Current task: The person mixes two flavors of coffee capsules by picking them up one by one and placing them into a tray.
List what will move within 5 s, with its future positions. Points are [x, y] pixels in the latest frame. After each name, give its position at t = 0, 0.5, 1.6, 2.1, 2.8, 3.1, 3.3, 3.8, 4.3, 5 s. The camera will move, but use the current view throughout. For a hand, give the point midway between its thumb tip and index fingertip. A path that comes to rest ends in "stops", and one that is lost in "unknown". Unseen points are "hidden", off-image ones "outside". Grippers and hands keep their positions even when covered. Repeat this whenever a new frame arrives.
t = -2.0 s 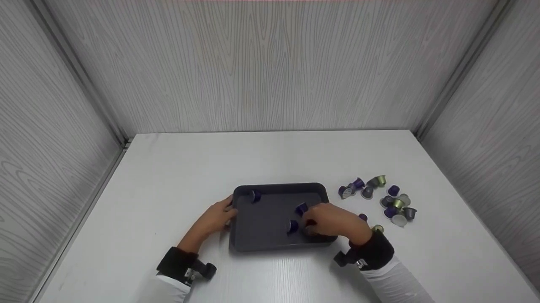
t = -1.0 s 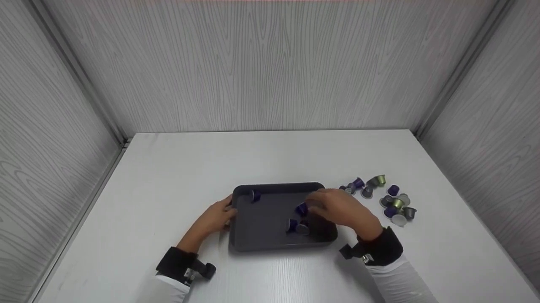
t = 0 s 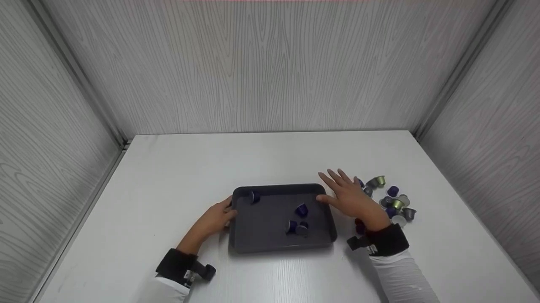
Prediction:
dark purple coffee capsule: hidden hidden [343, 193] [343, 191] [341, 186] [339, 184] [336, 182] [325, 182] [317, 185] [293, 186]
right hand: [316, 182] [324, 178] [338, 188] [337, 188] [337, 183] [334, 181] [331, 180] [316, 179] [309, 185] [287, 184]

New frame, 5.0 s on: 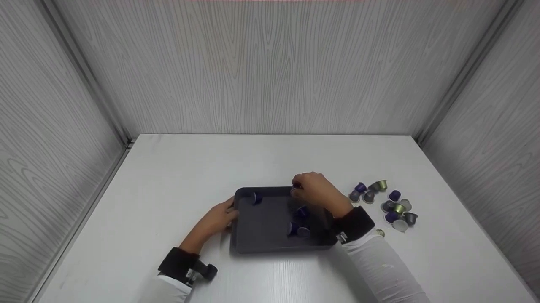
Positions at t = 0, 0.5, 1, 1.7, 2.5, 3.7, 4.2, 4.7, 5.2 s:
dark purple coffee capsule: [296, 189] [277, 194] [271, 199] [266, 201] stops
right hand: [290, 186] [271, 192] [266, 197] [278, 189] [305, 181] [337, 185] [346, 198] [349, 209] [356, 221]

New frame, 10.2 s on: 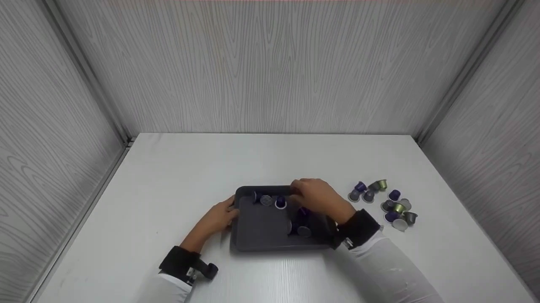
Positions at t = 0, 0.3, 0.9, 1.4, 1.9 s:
right hand: [289, 191] [297, 188] [311, 183] [321, 192] [341, 191]

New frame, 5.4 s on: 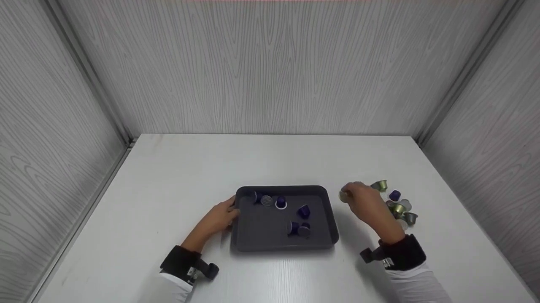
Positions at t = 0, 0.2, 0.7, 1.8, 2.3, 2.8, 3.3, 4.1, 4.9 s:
green coffee capsule: [345, 196] [336, 194] [309, 187] [273, 210] stops
right hand: [341, 190] [330, 189] [305, 183] [266, 205] [276, 204] [279, 199] [288, 194] [309, 185] [328, 185]

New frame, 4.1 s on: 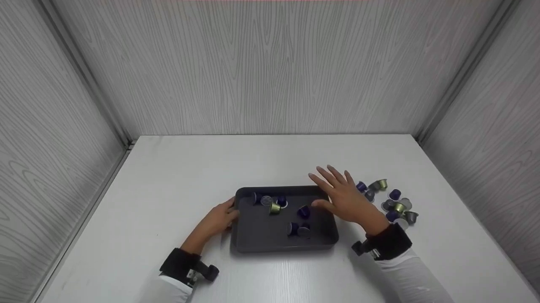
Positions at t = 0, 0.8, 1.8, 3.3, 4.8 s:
right hand: [308, 185] [327, 184] [345, 184] [351, 195] [346, 190]

